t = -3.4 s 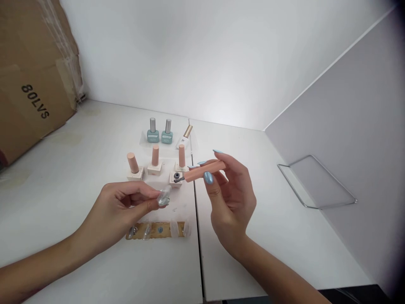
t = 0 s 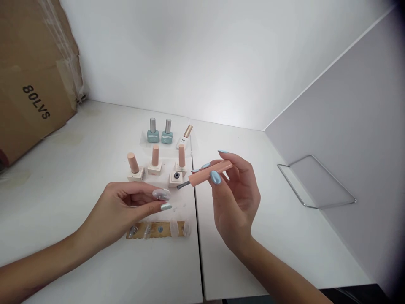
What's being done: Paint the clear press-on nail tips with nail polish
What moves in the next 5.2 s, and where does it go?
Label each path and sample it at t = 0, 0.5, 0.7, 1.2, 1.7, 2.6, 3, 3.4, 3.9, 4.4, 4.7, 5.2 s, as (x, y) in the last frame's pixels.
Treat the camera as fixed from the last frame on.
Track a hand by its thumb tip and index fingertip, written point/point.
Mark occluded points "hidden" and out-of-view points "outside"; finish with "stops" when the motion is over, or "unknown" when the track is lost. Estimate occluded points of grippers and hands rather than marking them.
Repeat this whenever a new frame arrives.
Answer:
peach nail polish cap with brush: (209, 173) (202, 178) (195, 186) (201, 183) (205, 176) (198, 176) (195, 188) (203, 185) (204, 178) (204, 173) (202, 184) (201, 178)
clear press-on nail tip on a small holder: (161, 195) (163, 199) (165, 200) (165, 202) (167, 205) (168, 205) (165, 201) (161, 198) (158, 199) (158, 201) (162, 201) (165, 202)
left hand: (165, 201)/(166, 197) (166, 199)/(162, 204) (170, 200)/(166, 204) (164, 201)/(161, 206) (163, 201)/(161, 207) (164, 200)/(163, 208) (164, 202)/(157, 207) (171, 210)/(155, 208) (167, 207)/(148, 208) (167, 207)/(148, 209) (159, 197)/(155, 204) (160, 199)/(161, 206)
right hand: (212, 173)/(221, 157) (205, 179)/(213, 161) (197, 188)/(204, 167) (204, 186)/(213, 164) (206, 181)/(217, 160) (201, 181)/(209, 161) (200, 191)/(209, 169) (205, 189)/(216, 169) (206, 180)/(216, 163) (208, 175)/(217, 161) (202, 181)/(213, 169) (196, 174)/(215, 167)

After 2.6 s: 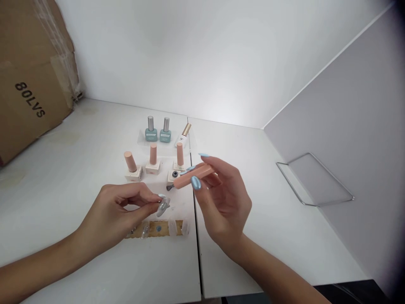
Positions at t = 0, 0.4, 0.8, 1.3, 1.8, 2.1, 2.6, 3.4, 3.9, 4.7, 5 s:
peach nail polish cap with brush: (192, 177) (187, 189) (196, 186) (198, 178) (198, 173) (195, 185) (195, 178) (188, 180) (187, 181) (197, 177) (191, 178)
clear press-on nail tip on a small holder: (163, 206) (160, 201) (155, 199) (152, 200) (152, 202) (156, 201) (159, 203) (158, 201) (159, 204) stops
left hand: (159, 201)/(157, 209) (159, 202)/(151, 208) (166, 211)/(149, 209) (162, 208)/(142, 209) (161, 208)/(142, 210) (153, 198)/(150, 205) (155, 200)/(155, 207) (160, 201)/(152, 208) (155, 201)/(154, 208) (154, 202)/(156, 209) (155, 202)/(157, 211)
right hand: (196, 181)/(202, 161) (193, 192)/(200, 170) (199, 189)/(208, 169) (200, 181)/(210, 163) (202, 175)/(212, 161) (195, 182)/(207, 169) (190, 174)/(210, 167) (194, 182)/(199, 161) (193, 183)/(200, 161) (201, 180)/(214, 166) (196, 181)/(208, 167)

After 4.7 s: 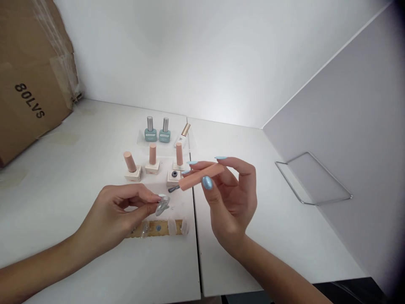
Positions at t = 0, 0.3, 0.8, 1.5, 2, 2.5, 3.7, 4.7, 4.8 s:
peach nail polish cap with brush: (200, 177) (194, 178) (191, 182) (197, 174) (198, 175) (189, 193) (191, 181) (188, 188) (192, 181)
left hand: (157, 201)/(160, 208) (158, 201)/(160, 210) (166, 209)/(155, 210) (164, 217)/(145, 215) (167, 214)/(150, 214) (163, 201)/(163, 210) (161, 203)/(159, 213) stops
right hand: (203, 179)/(217, 166) (199, 180)/(210, 167) (197, 185)/(209, 171) (202, 178)/(214, 168) (204, 177)/(217, 166) (187, 188)/(207, 179) (197, 181)/(204, 169) (195, 188)/(208, 176) (198, 181)/(213, 172)

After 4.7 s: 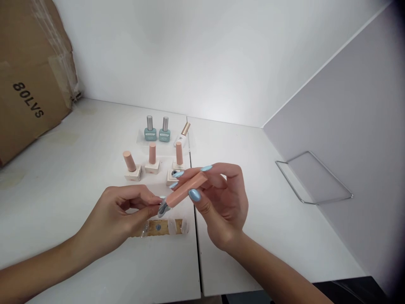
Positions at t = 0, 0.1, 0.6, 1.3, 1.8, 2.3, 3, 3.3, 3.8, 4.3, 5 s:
peach nail polish cap with brush: (185, 190) (189, 183) (188, 184) (196, 174) (195, 177) (195, 175) (192, 187) (189, 184) (186, 190) (184, 193) (195, 176)
clear press-on nail tip on a small holder: (163, 208) (164, 208) (160, 206) (155, 204) (154, 205) (153, 205) (160, 201) (162, 201) stops
left hand: (159, 204)/(158, 214) (159, 206)/(156, 215) (168, 215)/(151, 215) (164, 217)/(146, 215) (164, 219)/(143, 216) (164, 218)/(142, 217) (161, 201)/(154, 206) (160, 200)/(157, 208) stops
right hand: (192, 189)/(205, 178) (196, 182)/(210, 174) (194, 184)/(203, 172) (202, 177)/(214, 168) (201, 178)/(213, 169) (202, 177)/(214, 167) (199, 186)/(209, 174) (196, 187)/(206, 173) (194, 192)/(205, 178) (192, 195)/(203, 179) (200, 181)/(210, 168)

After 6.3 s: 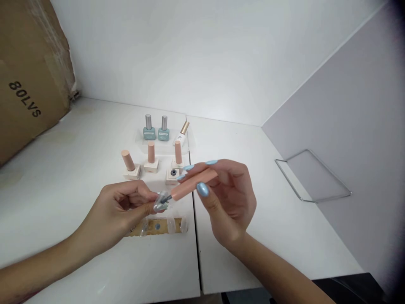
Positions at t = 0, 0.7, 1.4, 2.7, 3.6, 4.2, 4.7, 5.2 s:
peach nail polish cap with brush: (193, 184) (186, 186) (192, 174) (189, 180) (188, 184) (194, 173) (194, 173) (203, 166)
clear press-on nail tip on a small holder: (160, 200) (156, 199) (154, 200) (152, 200) (153, 200) (152, 201) (151, 201) (148, 199)
left hand: (162, 202)/(154, 208) (163, 210)/(143, 210) (163, 210)/(145, 212) (162, 209)/(143, 212) (162, 211)/(143, 213) (162, 211)/(140, 214) (161, 212)/(146, 213) (159, 206)/(146, 208)
right hand: (199, 185)/(209, 170) (194, 188)/(204, 174) (199, 176)/(209, 164) (197, 180)/(207, 168) (196, 183)/(206, 171) (200, 174)/(211, 163) (200, 174)/(211, 163) (209, 164)/(219, 154)

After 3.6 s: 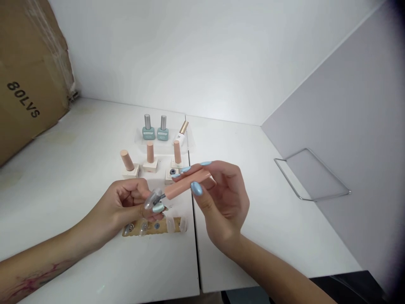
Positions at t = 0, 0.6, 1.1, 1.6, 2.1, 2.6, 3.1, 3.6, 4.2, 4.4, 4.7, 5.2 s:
peach nail polish cap with brush: (187, 183) (193, 172) (193, 172) (202, 165) (203, 164) (193, 171) (184, 181) (198, 172) (186, 185) (185, 184) (193, 172) (185, 187)
clear press-on nail tip on a small holder: (153, 199) (151, 201) (151, 201) (148, 199) (156, 194) (156, 192) (159, 195) (159, 197) (160, 197) (160, 199) (162, 202) (163, 204)
left hand: (162, 210)/(143, 212) (161, 211)/(140, 213) (161, 212)/(145, 212) (158, 206)/(146, 208) (159, 196)/(155, 197) (156, 193)/(154, 194) (158, 196)/(156, 199) (156, 198)/(155, 199) (159, 197)/(160, 198) (158, 198)/(159, 198) (159, 199)/(162, 200) (159, 201)/(166, 203)
right hand: (195, 182)/(204, 170) (199, 173)/(209, 163) (199, 173)/(209, 162) (208, 163)/(218, 153) (207, 160)/(214, 152) (192, 171)/(204, 152) (181, 185)/(194, 160) (193, 174)/(211, 153) (180, 192)/(196, 164) (181, 192)/(196, 164) (189, 177)/(205, 155) (180, 194)/(195, 166)

